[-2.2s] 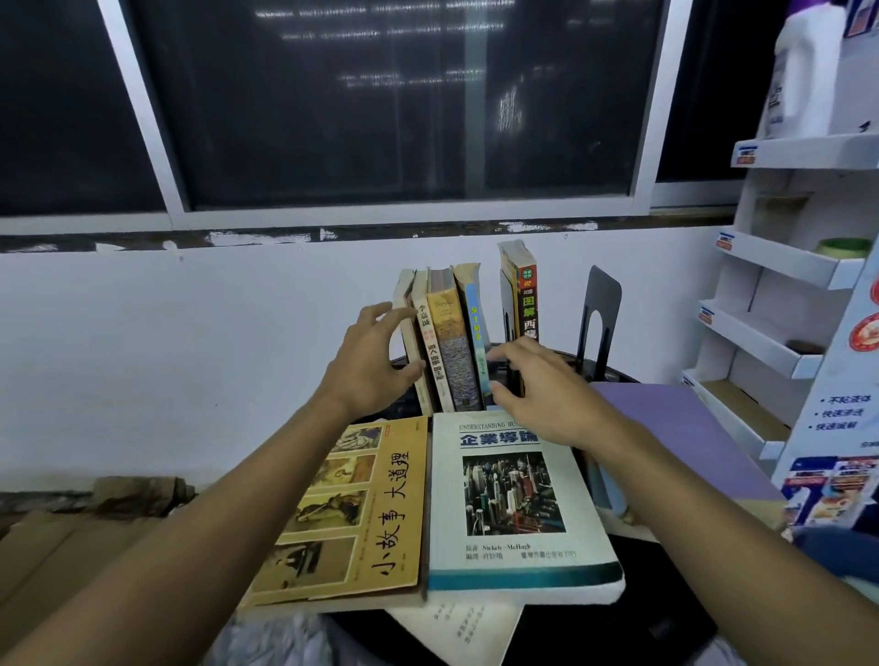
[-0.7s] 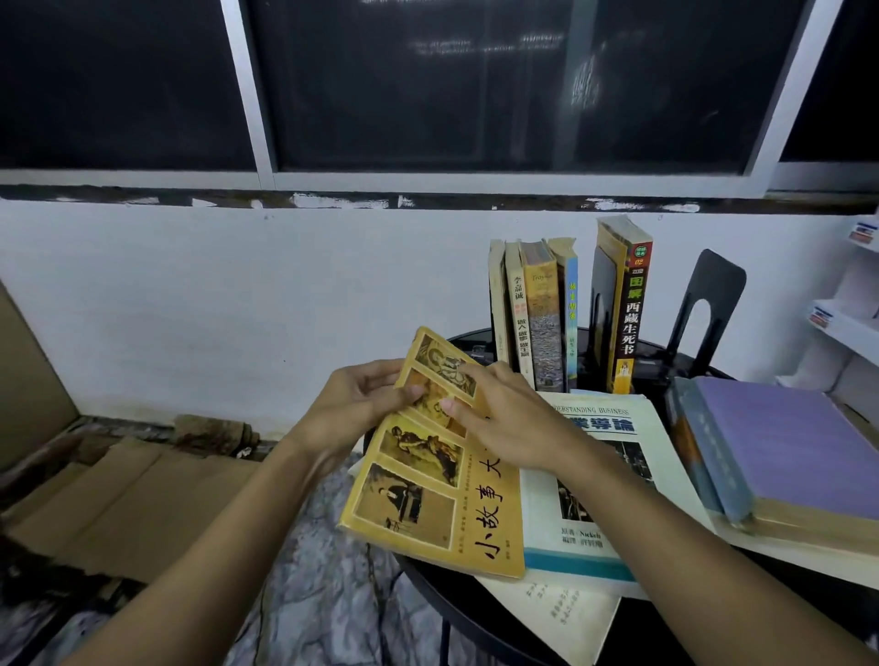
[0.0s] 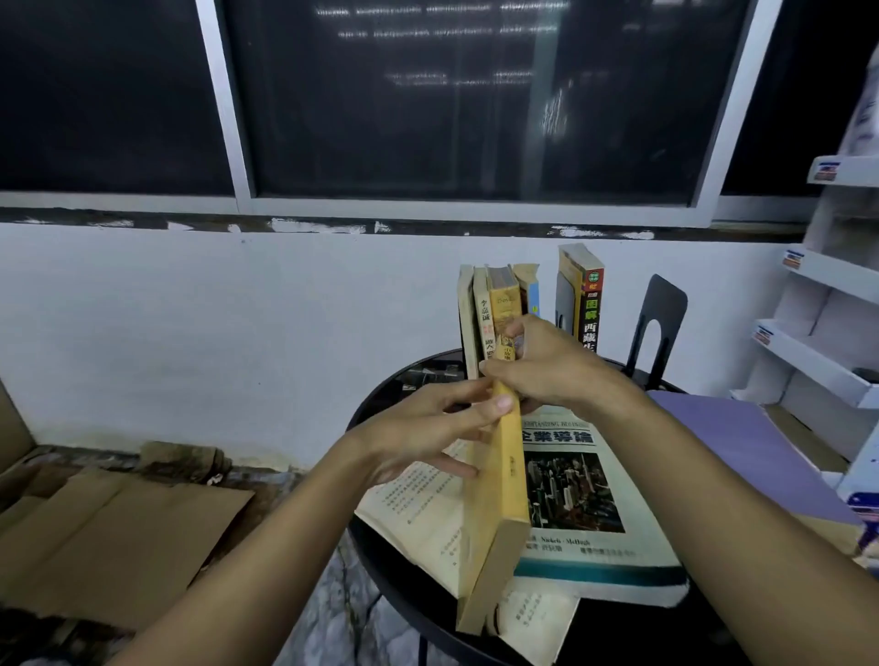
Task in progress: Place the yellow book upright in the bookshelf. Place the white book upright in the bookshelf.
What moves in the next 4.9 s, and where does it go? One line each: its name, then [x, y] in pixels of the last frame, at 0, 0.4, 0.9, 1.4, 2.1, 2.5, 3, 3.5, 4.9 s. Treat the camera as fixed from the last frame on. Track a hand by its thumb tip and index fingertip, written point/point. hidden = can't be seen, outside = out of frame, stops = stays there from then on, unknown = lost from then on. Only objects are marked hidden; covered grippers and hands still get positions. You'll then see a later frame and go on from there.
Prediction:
yellow book with four pictures on the cover: [494, 494] [519, 486] [625, 341] [617, 298] [564, 301] [555, 312] [560, 314] [559, 313] [560, 284]
left hand: [509, 396]/[511, 377] [542, 402]/[516, 364] [522, 320]/[509, 271] [528, 320]/[533, 272] [517, 329]/[522, 273] [518, 326]/[525, 271] [521, 327]/[529, 271] [522, 326]/[531, 269] [524, 449]/[494, 403]
right hand: [483, 362]/[500, 341] [517, 364]/[527, 353] [600, 240]/[616, 203] [606, 224]/[622, 183] [559, 260]/[574, 242] [555, 287]/[565, 265] [552, 292]/[564, 265] [547, 300]/[557, 268] [555, 467]/[580, 441]

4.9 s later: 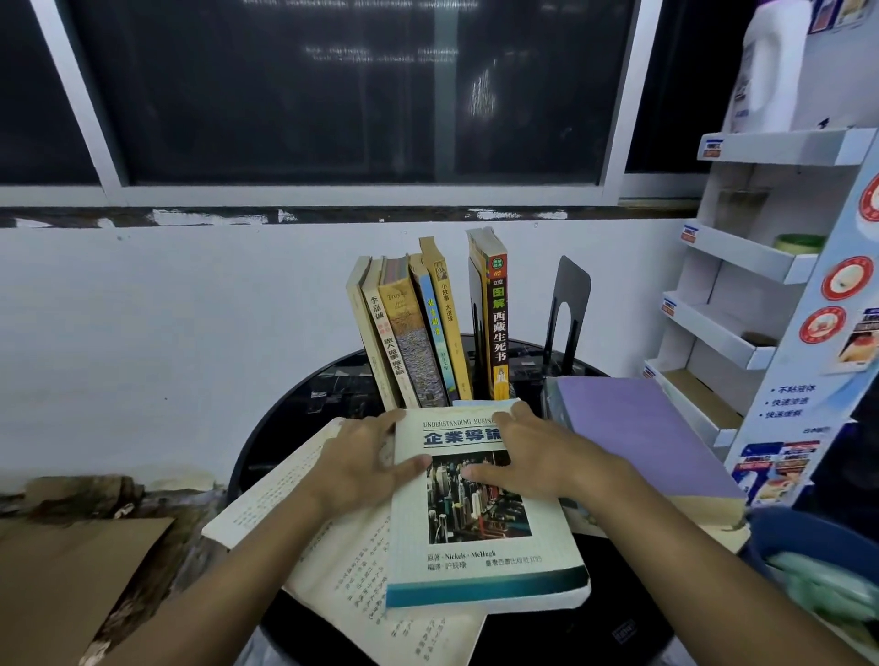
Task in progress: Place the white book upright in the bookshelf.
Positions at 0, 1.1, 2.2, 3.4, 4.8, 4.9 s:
white book with teal stripe and city photo: [478, 501] [456, 430] [474, 467] [648, 293] [522, 303] [523, 304]
left hand: [431, 455]/[403, 406] [425, 420]/[408, 347] [480, 438]/[468, 372] [533, 301]/[513, 232] [503, 284]/[503, 237] [503, 284]/[503, 237]
right hand: [462, 472]/[492, 438] [449, 387]/[467, 292] [441, 362]/[470, 313] [637, 191]/[650, 150] [521, 276]/[532, 252] [522, 275]/[532, 250]

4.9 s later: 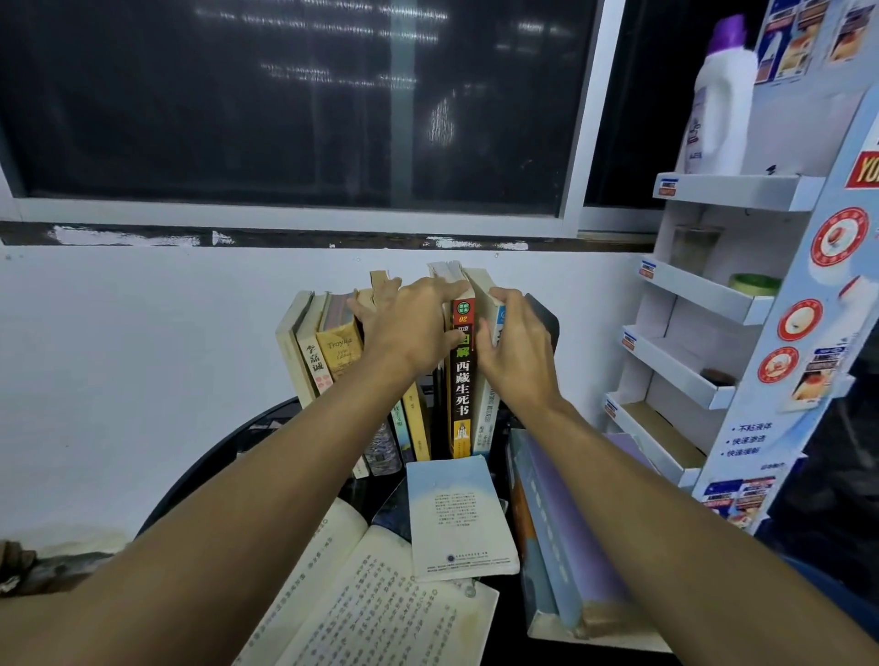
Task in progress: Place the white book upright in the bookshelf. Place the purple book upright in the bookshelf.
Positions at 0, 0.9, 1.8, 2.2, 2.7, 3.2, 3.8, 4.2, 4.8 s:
thick purple book with blue spine: [580, 542] [580, 542] [580, 542] [580, 542] [622, 527] [624, 528] [620, 461] [666, 487] [752, 503]
left hand: [464, 330]/[463, 276] [471, 331]/[470, 280] [456, 339]/[452, 277] [501, 340]/[499, 292] [579, 491]/[541, 446] [593, 489]/[565, 471] [582, 447]/[557, 329] [659, 467]/[610, 369] [805, 529]/[662, 390]
right hand: [484, 319]/[495, 292] [487, 367]/[479, 295] [490, 375]/[502, 298] [569, 398]/[564, 351] [626, 482]/[628, 444] [618, 486]/[621, 433] [623, 430]/[642, 341] [691, 436]/[660, 356] [747, 468]/[752, 382]

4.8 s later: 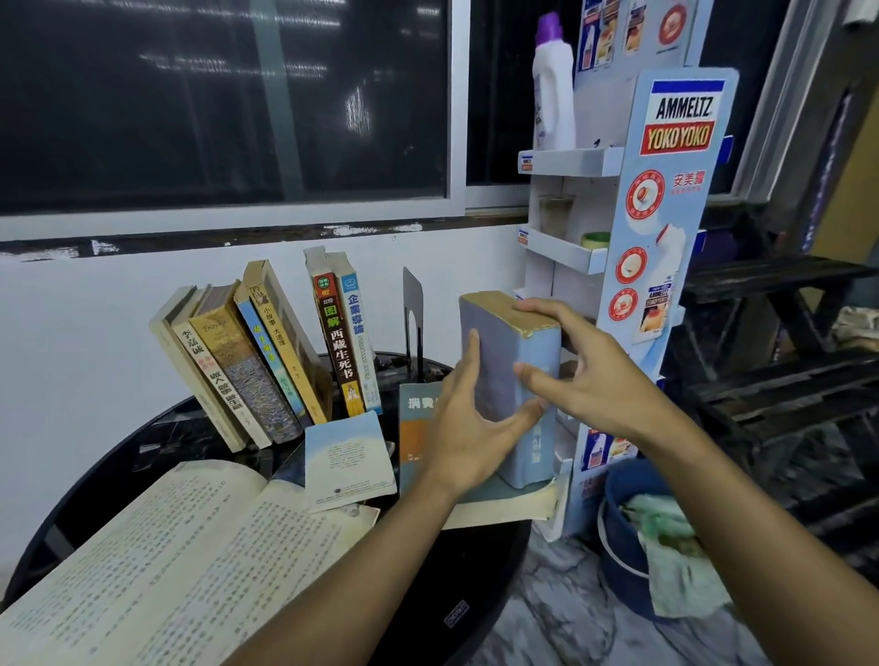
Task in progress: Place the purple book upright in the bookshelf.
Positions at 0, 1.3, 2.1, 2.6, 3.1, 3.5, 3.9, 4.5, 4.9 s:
thick purple book with blue spine: [511, 387] [395, 300] [383, 320] [388, 335] [387, 342] stops
left hand: [553, 401]/[474, 323] [352, 301]/[350, 262] [345, 293]/[345, 265] [347, 293]/[346, 265] [347, 294]/[345, 266] [349, 295]/[347, 267] [349, 293]/[347, 263] [352, 308]/[350, 267] [335, 301]/[334, 261]
right hand: [518, 367]/[517, 305] [385, 261]/[408, 221] [369, 290]/[392, 261] [370, 313]/[392, 282] [361, 323]/[378, 284] [367, 347]/[359, 284] [381, 340]/[369, 285] [381, 345]/[389, 288] [389, 349]/[392, 310]

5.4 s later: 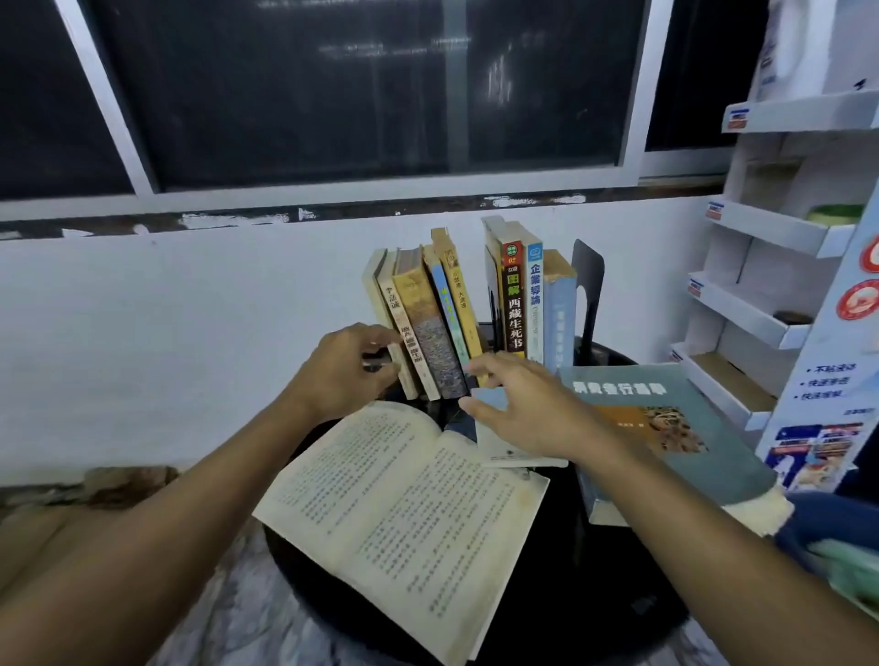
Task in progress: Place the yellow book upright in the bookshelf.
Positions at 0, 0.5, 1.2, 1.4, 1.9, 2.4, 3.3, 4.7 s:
yellow book with dark blue spine: [405, 515] [413, 512] [408, 516] [406, 516] [400, 502] [439, 525] [441, 523] [511, 533]
left hand: [396, 364]/[401, 341] [363, 445]/[345, 430] [330, 503]/[304, 472] [324, 501]/[293, 468] [301, 423]/[310, 404] [410, 463]/[440, 440] [437, 522]/[419, 455] [444, 505]/[455, 458]
right hand: [460, 395]/[462, 363] [376, 493]/[403, 441] [381, 527]/[391, 466] [381, 528]/[393, 466] [361, 466]/[367, 410] [439, 472]/[436, 409] [481, 556]/[490, 491] [433, 436]/[467, 426]

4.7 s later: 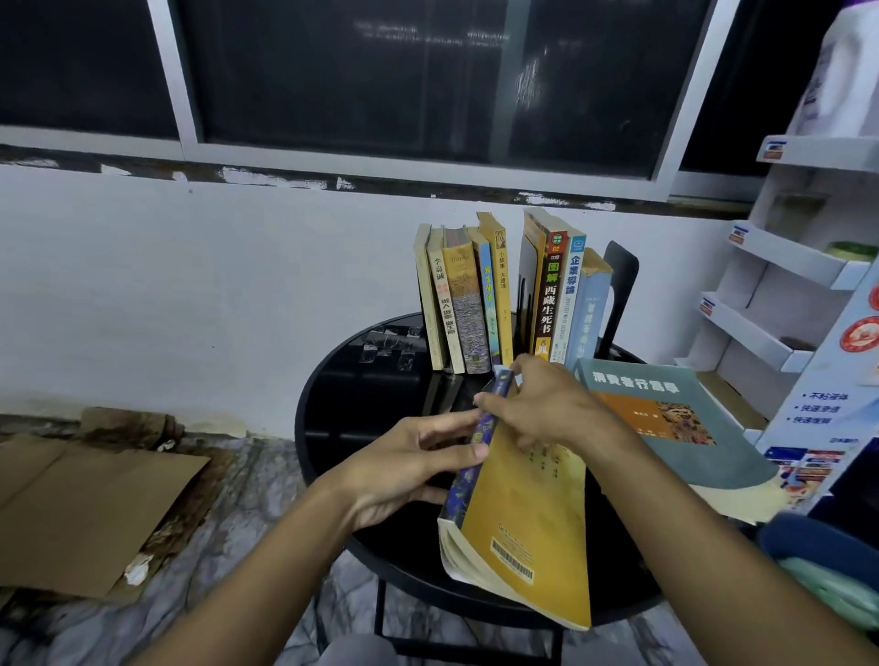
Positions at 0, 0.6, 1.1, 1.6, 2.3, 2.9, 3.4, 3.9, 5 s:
yellow book with dark blue spine: [519, 501] [541, 463] [602, 416] [635, 433] [591, 238] [551, 203] [540, 187] [527, 216] [517, 285]
left hand: [487, 450]/[494, 415] [525, 439]/[520, 386] [624, 449]/[560, 346] [647, 468]/[603, 365] [500, 261]/[501, 206] [498, 259]/[491, 218] [494, 264]/[486, 220] [494, 262]/[486, 217] [501, 260]/[499, 214]
right hand: [476, 394]/[504, 391] [515, 370]/[535, 347] [622, 348]/[622, 284] [652, 353]/[656, 308] [617, 160]/[640, 111] [559, 125]/[587, 76] [546, 115]/[570, 69] [533, 166]/[551, 129] [519, 261]/[525, 237]

